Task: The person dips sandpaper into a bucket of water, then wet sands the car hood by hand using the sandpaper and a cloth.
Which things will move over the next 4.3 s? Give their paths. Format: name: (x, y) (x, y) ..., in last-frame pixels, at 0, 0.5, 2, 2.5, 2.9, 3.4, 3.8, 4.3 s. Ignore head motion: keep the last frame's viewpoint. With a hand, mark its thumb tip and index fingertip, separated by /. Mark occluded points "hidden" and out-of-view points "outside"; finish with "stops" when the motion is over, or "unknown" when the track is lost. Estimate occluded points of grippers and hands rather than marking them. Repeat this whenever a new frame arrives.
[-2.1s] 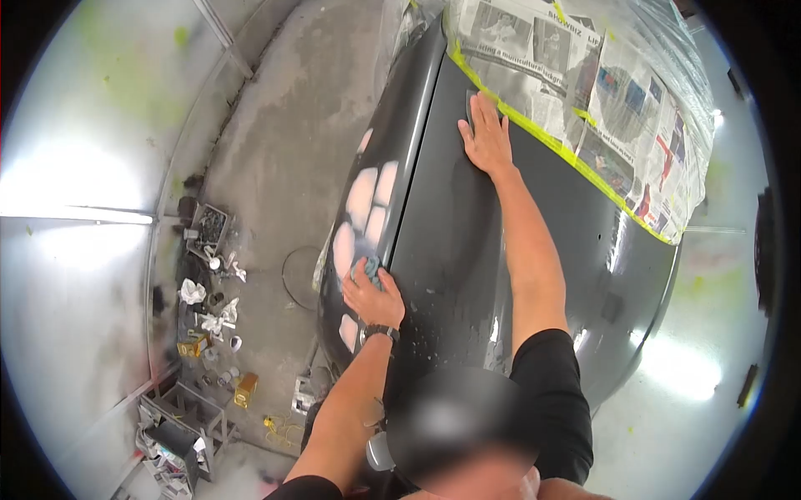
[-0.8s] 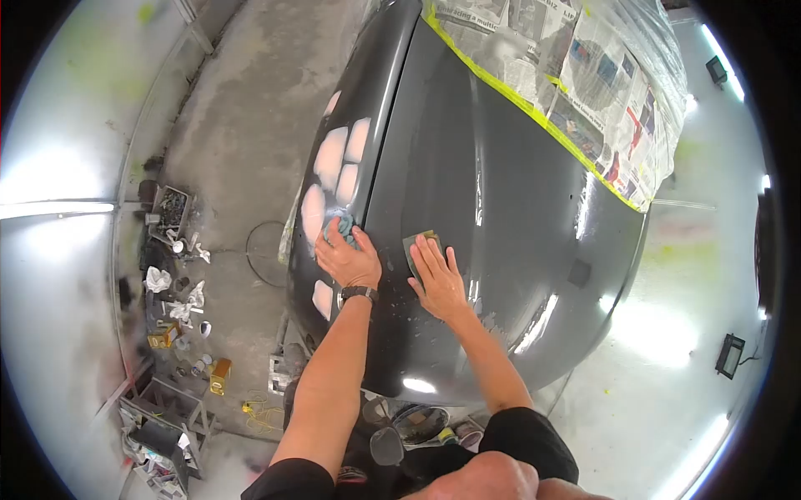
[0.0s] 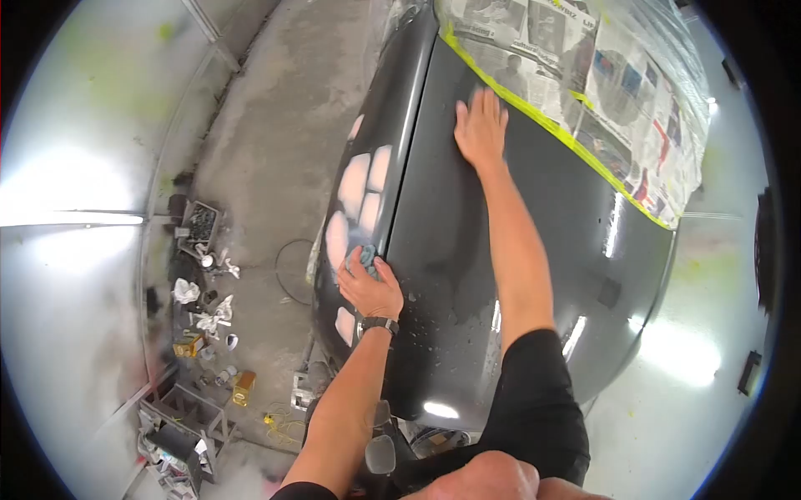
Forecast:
dark gray sandpaper: (479, 102) hidden (422, 146) (417, 161) (433, 110) (438, 76) hidden hidden
right hand: (457, 105)/(477, 88) (430, 73)/(445, 55) (411, 165)/(409, 138) (408, 186)/(408, 157) (423, 129)/(426, 103) (422, 88)/(430, 69) (414, 66)/(433, 49) (418, 52)/(433, 40)

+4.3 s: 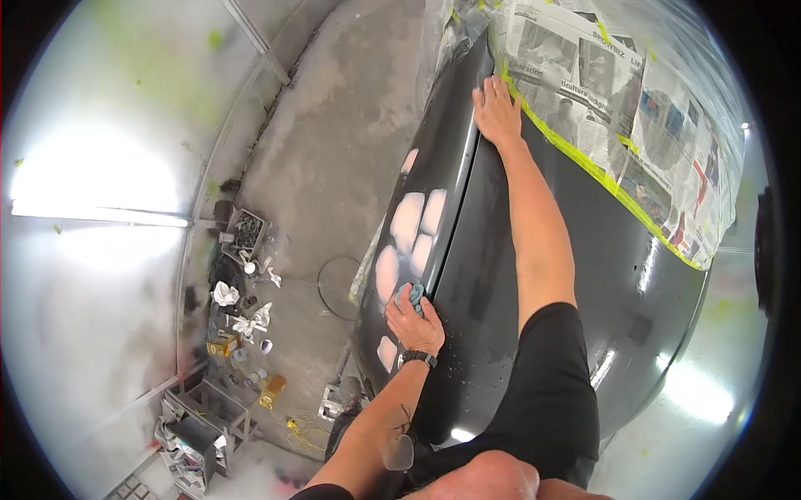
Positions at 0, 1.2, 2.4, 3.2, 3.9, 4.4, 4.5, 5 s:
dark gray sandpaper: hidden hidden (461, 294) (450, 289) (452, 325) (456, 324) (468, 288) (438, 305)
blue cloth: (413, 296) (412, 297) (413, 295) (399, 350) stops
left hand: (422, 300)/(407, 286) (423, 298)/(406, 284) (420, 299)/(408, 287) (405, 355)/(393, 343) stops
right hand: (474, 93)/(487, 79) (476, 98)/(493, 81) (442, 318)/(454, 285) (442, 306)/(443, 281) (440, 341)/(448, 318) (450, 336)/(455, 312) (462, 308)/(465, 281) (434, 323)/(431, 302)

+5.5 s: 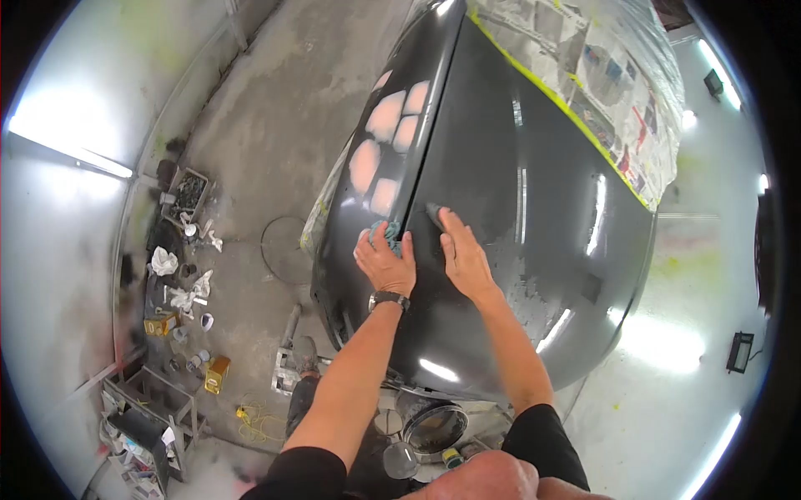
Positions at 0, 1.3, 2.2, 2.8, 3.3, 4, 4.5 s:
dark gray sandpaper: (439, 219) (451, 106) (460, 129) (465, 145) (501, 257) (500, 315) (495, 240)
blue cloth: (389, 235) (401, 181) (403, 181) (404, 180) (403, 178) stops
left hand: (400, 235)/(383, 223) (407, 178)/(392, 171) stops
right hand: (443, 238)/(442, 214) (442, 132)/(446, 95) (452, 31)/(461, 19) (460, 173)/(463, 137) (474, 264)/(505, 247) (475, 314)/(506, 304) (483, 256)/(496, 231)

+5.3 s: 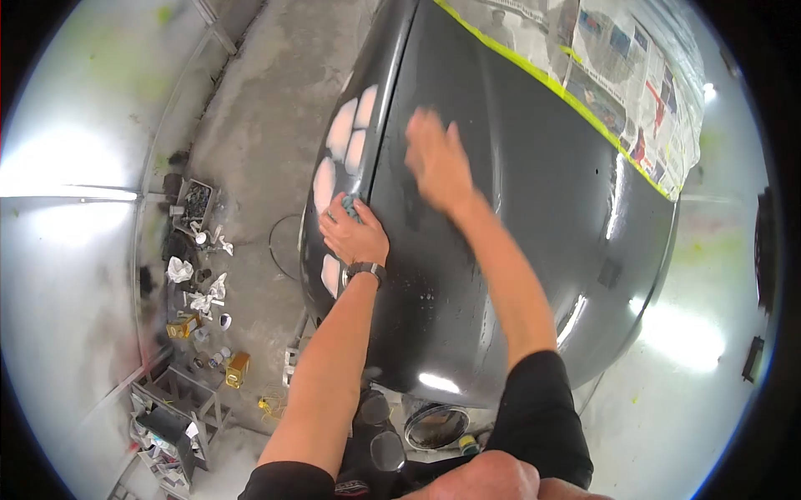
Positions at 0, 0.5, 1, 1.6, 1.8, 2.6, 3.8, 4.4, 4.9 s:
dark gray sandpaper: (421, 130) (395, 171) (387, 203) (398, 127) (407, 91) (421, 54) (403, 147) (412, 198) (501, 203)
right hand: (412, 156)/(414, 125) (388, 203)/(384, 169) (391, 227)/(378, 200) (398, 155)/(388, 122) (394, 111)/(399, 82) (417, 65)/(413, 40) (398, 180)/(396, 137) (404, 218)/(415, 177) (479, 201)/(505, 184)

